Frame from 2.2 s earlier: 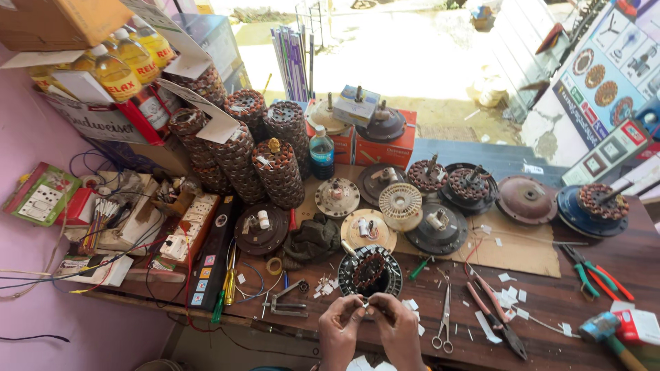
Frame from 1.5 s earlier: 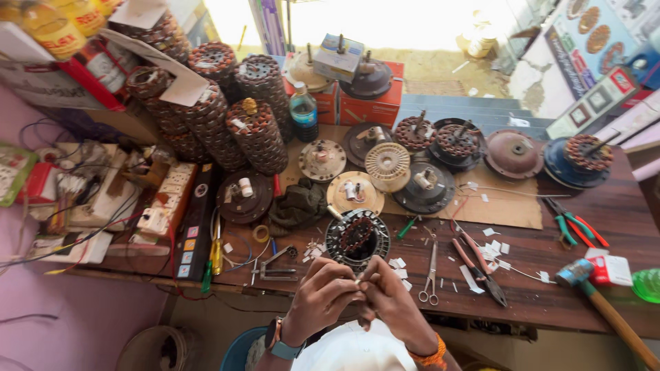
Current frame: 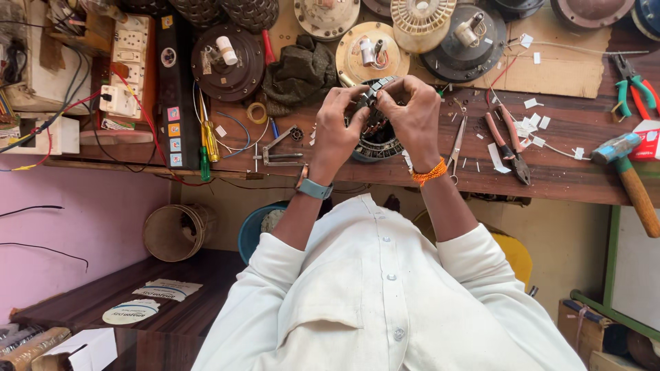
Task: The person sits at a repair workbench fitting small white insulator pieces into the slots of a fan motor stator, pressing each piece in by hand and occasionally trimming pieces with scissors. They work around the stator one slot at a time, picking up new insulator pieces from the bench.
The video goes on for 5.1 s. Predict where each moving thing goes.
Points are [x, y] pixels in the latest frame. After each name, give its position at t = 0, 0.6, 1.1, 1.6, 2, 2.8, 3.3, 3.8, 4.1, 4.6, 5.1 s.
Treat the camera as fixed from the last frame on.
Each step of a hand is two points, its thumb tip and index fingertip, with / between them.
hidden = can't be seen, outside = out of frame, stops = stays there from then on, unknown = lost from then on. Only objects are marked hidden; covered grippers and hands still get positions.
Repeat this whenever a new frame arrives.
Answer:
small white insulator piece: hidden hidden hidden hidden hidden [413, 141] [419, 137] [394, 176] [389, 174] [389, 170] [455, 166]
left hand: [366, 109]/[366, 86] [368, 110]/[367, 86] [378, 94]/[370, 84] [357, 105]/[349, 90] [333, 110]/[329, 93] [330, 158]/[335, 154] [330, 165]/[334, 162] [400, 180]/[397, 171] [387, 174]/[386, 173] [386, 170]/[387, 164] [378, 165]/[380, 163]
right hand: [380, 95]/[384, 95] [377, 94]/[385, 91] [412, 145]/[407, 138] [436, 164]/[430, 160] [403, 137]/[409, 132] [410, 130]/[419, 124] [416, 124]/[421, 123] [395, 177]/[401, 175] [390, 180]/[395, 174] [394, 171]/[397, 168] [460, 163]/[459, 161]

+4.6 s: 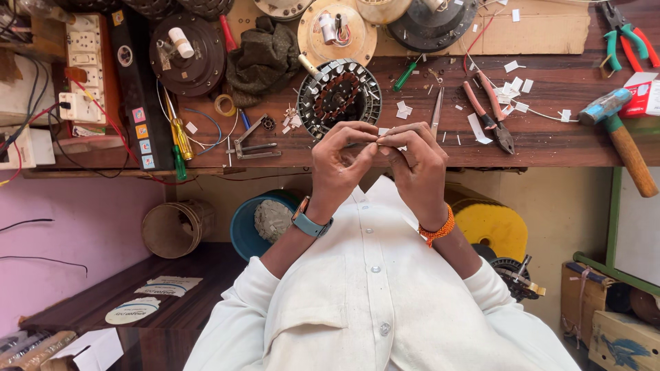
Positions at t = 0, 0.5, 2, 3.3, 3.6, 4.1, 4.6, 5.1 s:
small white insulator piece: [377, 144] [446, 133] [381, 132] [372, 149] [367, 146] [363, 145] [367, 139] [384, 155]
left hand: [374, 144]/[375, 138] [366, 141]/[368, 138] [374, 148]/[383, 134] [366, 151]/[369, 147] [362, 149]/[362, 145] [356, 146]/[356, 141] [365, 141]/[358, 139] [377, 154]/[377, 146]
right hand: [383, 145]/[386, 141] [452, 129]/[450, 127] [390, 130]/[380, 114] [376, 149]/[385, 147] [373, 148]/[378, 140] [367, 146]/[368, 136] [372, 138]/[370, 133] [394, 150]/[381, 149]

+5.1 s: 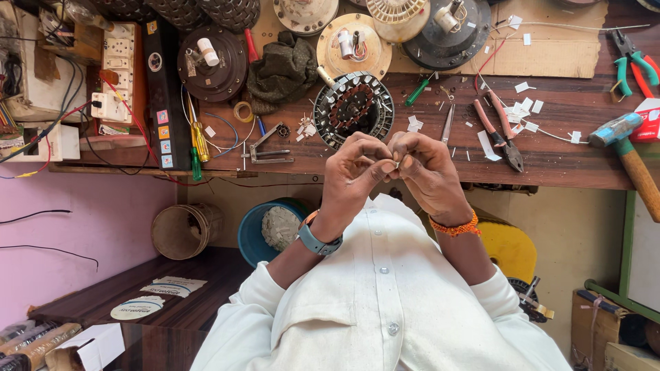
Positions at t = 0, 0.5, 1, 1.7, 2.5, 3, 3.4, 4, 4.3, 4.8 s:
small white insulator piece: [397, 164] [374, 159] [384, 142] [383, 135] [401, 157] [406, 157] [404, 164] [401, 178] [398, 187] hidden
left hand: [390, 162]/[390, 156] [375, 159]/[372, 153] [384, 155]/[382, 131] [379, 143]/[377, 135] [410, 259]/[419, 256] [422, 246]/[424, 240] [426, 180]/[418, 174] [388, 196]/[384, 184] [375, 225]/[362, 223] [349, 262]/[332, 253]
right hand: [407, 159]/[394, 158] [383, 157]/[376, 158] [397, 129]/[399, 126] [389, 137]/[388, 138] [404, 131]/[392, 132] [409, 124]/[397, 124] [428, 104]/[416, 99] [389, 166]/[392, 159] [405, 181]/[410, 178] outside

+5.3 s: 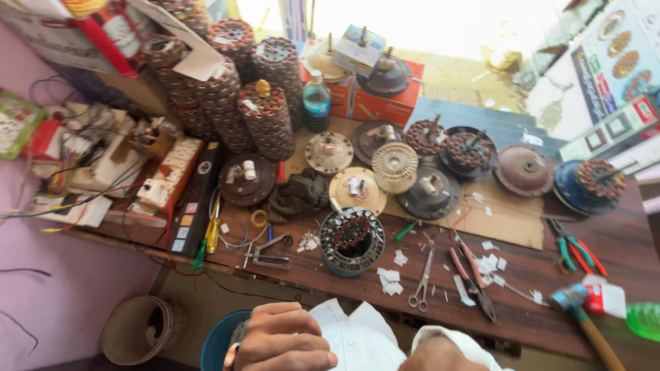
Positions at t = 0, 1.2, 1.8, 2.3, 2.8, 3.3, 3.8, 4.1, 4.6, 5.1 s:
small white insulator piece: hidden hidden [318, 294] [330, 269] [329, 259] [322, 261] [324, 258] [327, 258] [335, 259] [336, 260]
steel scissors: [424, 281] [424, 281] [418, 282] [417, 296] [343, 293] [337, 295] [340, 292] [343, 292] stops
left hand: [325, 369]/[331, 350] [318, 301]/[317, 296] [315, 293]/[317, 280] [324, 265]/[326, 261] [321, 254]/[322, 252] [316, 255]/[315, 253] [318, 252]/[318, 250] [323, 252]/[321, 250] [332, 253]/[330, 252] [334, 252]/[332, 253]

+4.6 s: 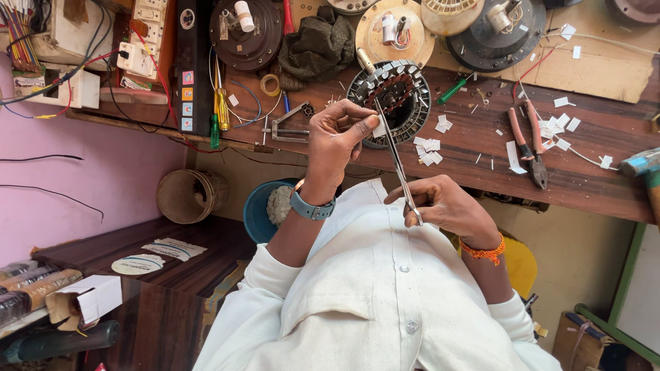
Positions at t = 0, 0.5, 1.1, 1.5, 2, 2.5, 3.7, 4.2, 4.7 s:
small white insulator piece: [378, 127] [380, 127] [376, 126] hidden hidden hidden [350, 123] hidden hidden
steel scissors: [397, 164] [400, 165] [486, 130] [439, 136] [428, 128] [433, 118] [365, 164] [363, 166] [367, 171]
left hand: [375, 119]/[372, 118] [377, 118]/[375, 119] [375, 122]/[379, 112] [387, 166]/[386, 154] [388, 141]/[388, 140] [388, 141]/[391, 133] [335, 122]/[340, 114] [327, 127]/[336, 120] [326, 134]/[334, 131]
right hand: [402, 222]/[388, 205] [410, 219]/[395, 206] [454, 175]/[428, 149] [397, 161]/[402, 141] [390, 152]/[395, 140] [386, 142]/[392, 129] [379, 221]/[361, 201] [379, 221]/[370, 209] [391, 229]/[381, 210]

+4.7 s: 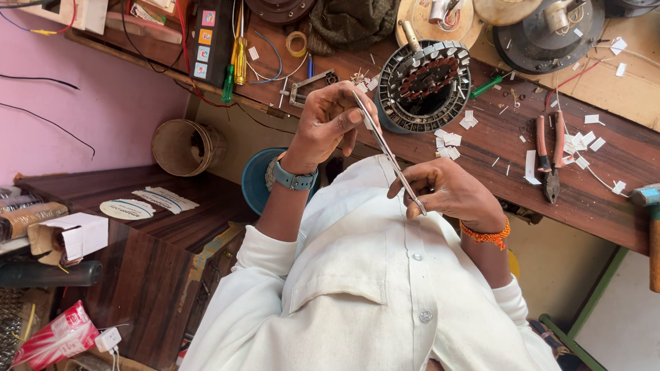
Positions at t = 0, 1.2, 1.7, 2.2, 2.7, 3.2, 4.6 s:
small white insulator piece: hidden [372, 137] [419, 146] [403, 156] [393, 160] [387, 131] [392, 125]
steel scissors: [391, 157] [486, 153] stops
left hand: [359, 111]/[366, 109] [371, 127]/[375, 125] [417, 147]/[417, 134] [403, 159]/[401, 151] [390, 163]/[385, 155] [388, 133]/[377, 132] [384, 116]/[380, 120]
right hand: [402, 220]/[395, 199] [463, 163]/[479, 163] [423, 151]/[422, 145] [405, 163]/[410, 162] [393, 167]/[401, 164] [397, 133]/[401, 124] [396, 130]/[398, 127]

